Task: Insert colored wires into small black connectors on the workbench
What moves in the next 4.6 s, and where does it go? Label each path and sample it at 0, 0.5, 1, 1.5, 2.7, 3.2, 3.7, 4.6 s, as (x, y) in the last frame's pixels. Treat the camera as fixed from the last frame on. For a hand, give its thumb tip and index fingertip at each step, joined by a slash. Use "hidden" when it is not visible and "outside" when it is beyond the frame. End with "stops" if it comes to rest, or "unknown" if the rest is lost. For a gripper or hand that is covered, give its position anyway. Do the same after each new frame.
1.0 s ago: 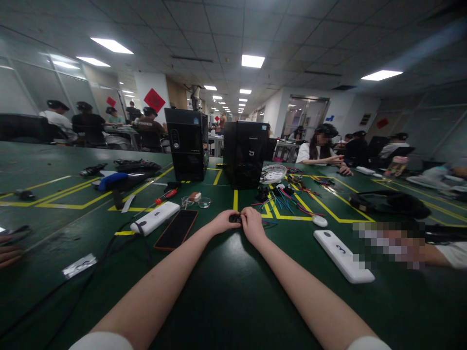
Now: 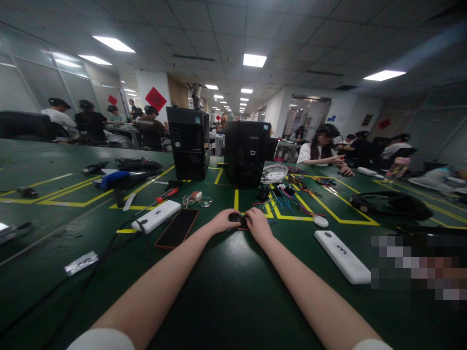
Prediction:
small black connector: (236, 219) (237, 219) (234, 216) (232, 215) (233, 216) (235, 217) (237, 216) (302, 221)
bunch of short colored wires: (245, 221) (247, 223) (265, 227) (265, 227) (265, 227) (239, 231) (248, 215) (302, 218)
left hand: (239, 224)/(241, 215) (239, 225)/(240, 215) (237, 222)/(238, 210) (237, 223)/(239, 210) (237, 222)/(238, 206) (237, 222)/(239, 206) (240, 218)/(237, 211) (240, 223)/(243, 211)
right hand: (248, 218)/(244, 218) (252, 214)/(247, 215) (235, 229)/(235, 229) (239, 212)/(237, 213) (237, 231)/(234, 225) (245, 233)/(244, 231) (248, 217)/(250, 211) (300, 223)/(307, 224)

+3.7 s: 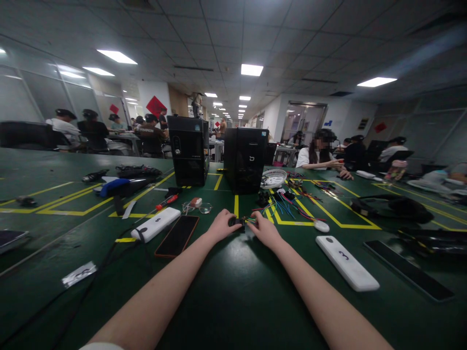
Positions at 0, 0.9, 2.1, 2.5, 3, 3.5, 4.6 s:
small black connector: (237, 223) (302, 227) stops
bunch of short colored wires: (249, 222) (302, 224) (307, 221) (304, 224) (311, 224) stops
left hand: (241, 225)/(237, 218) (241, 230)/(244, 217) (241, 230)/(244, 223) stops
right hand: (249, 223)/(250, 217) (301, 229)/(308, 230) (308, 222)/(309, 222) (307, 227)/(301, 222) (313, 218)/(312, 215) (312, 221)/(311, 220) (310, 224)/(307, 224)

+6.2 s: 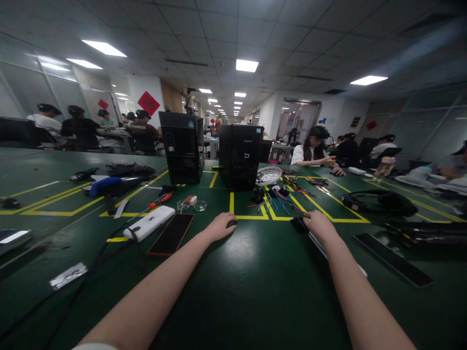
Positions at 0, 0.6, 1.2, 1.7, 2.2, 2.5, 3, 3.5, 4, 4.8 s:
small black connector: (298, 225) (237, 224) (230, 222) (231, 222) (232, 221) (232, 223) (233, 223) (229, 221) stops
bunch of short colored wires: hidden hidden hidden (236, 223) (230, 239) stops
left hand: (236, 226)/(239, 221) (235, 236)/(237, 218) (233, 228)/(232, 220) stops
right hand: (305, 220)/(304, 221) (243, 224)/(239, 221) (238, 218)/(235, 219) (241, 223)/(238, 218) (241, 222)/(239, 221) (245, 221)/(241, 221) (248, 216)/(244, 217) (234, 219)/(232, 216) (236, 218)/(234, 218) (230, 234)/(227, 232)

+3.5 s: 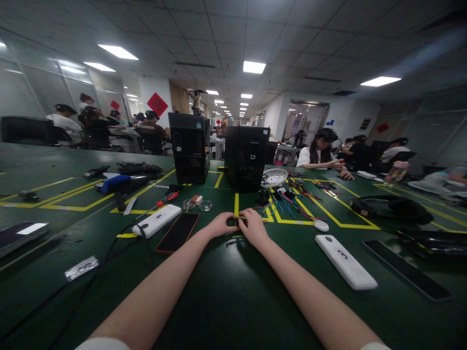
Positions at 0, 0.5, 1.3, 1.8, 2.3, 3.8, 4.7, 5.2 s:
small black connector: (234, 222) (234, 222) (233, 221) (237, 222) (237, 222) (277, 224) (308, 227) (308, 227)
bunch of short colored wires: (236, 240) (236, 240) (236, 240) (234, 240) (235, 241) (278, 221) (311, 219) (311, 220)
left hand: (238, 228)/(238, 220) (239, 228)/(238, 220) (236, 228)/(236, 220) (238, 227)/(237, 220) (239, 227)/(237, 219) (242, 232)/(243, 211) (239, 231)/(243, 217) (241, 231)/(244, 221)
right hand: (240, 220)/(238, 218) (241, 219)/(239, 219) (235, 235)/(233, 233) (243, 244)/(240, 241) (247, 243)/(240, 235) (277, 226)/(281, 224) (313, 220)/(313, 219) (312, 219)/(311, 223)

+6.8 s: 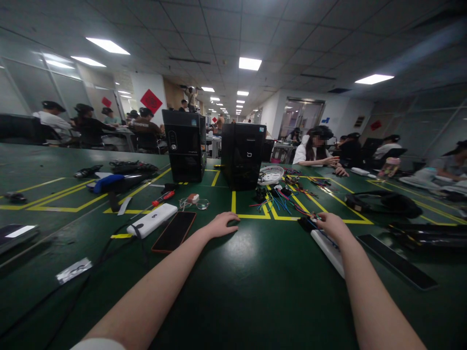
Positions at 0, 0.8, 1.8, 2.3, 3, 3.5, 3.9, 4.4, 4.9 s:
small black connector: (305, 224) (305, 224) (305, 224) (305, 224) (305, 224) (273, 221) (233, 223) stops
bunch of short colored wires: (314, 219) (314, 219) (318, 222) (313, 216) (311, 216) (284, 219) (261, 221) (262, 224) (241, 218)

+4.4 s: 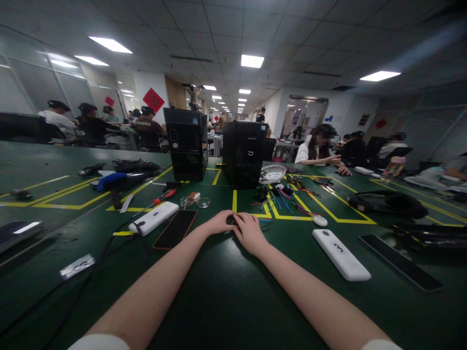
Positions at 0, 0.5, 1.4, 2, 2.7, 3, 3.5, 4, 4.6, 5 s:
bunch of short colored wires: (263, 224) (242, 217) (244, 217) (244, 217) (244, 218) (244, 217) (261, 223) (252, 224) (261, 223) (261, 223)
left hand: (237, 228)/(239, 218) (238, 227)/(237, 217) (232, 210)/(236, 216) (235, 213)/(236, 219) (234, 212)/(238, 215) (234, 212)/(238, 215) (232, 212)/(239, 213) (232, 228)/(239, 216) (236, 227)/(238, 219) (236, 228)/(237, 221)
right hand: (236, 227)/(232, 216) (239, 226)/(237, 215) (238, 229)/(237, 218) (237, 230)/(237, 218) (240, 229)/(238, 218) (240, 230)/(237, 219) (237, 233)/(232, 221) (231, 242)/(233, 243) (236, 222)/(234, 221) (237, 222)/(235, 222)

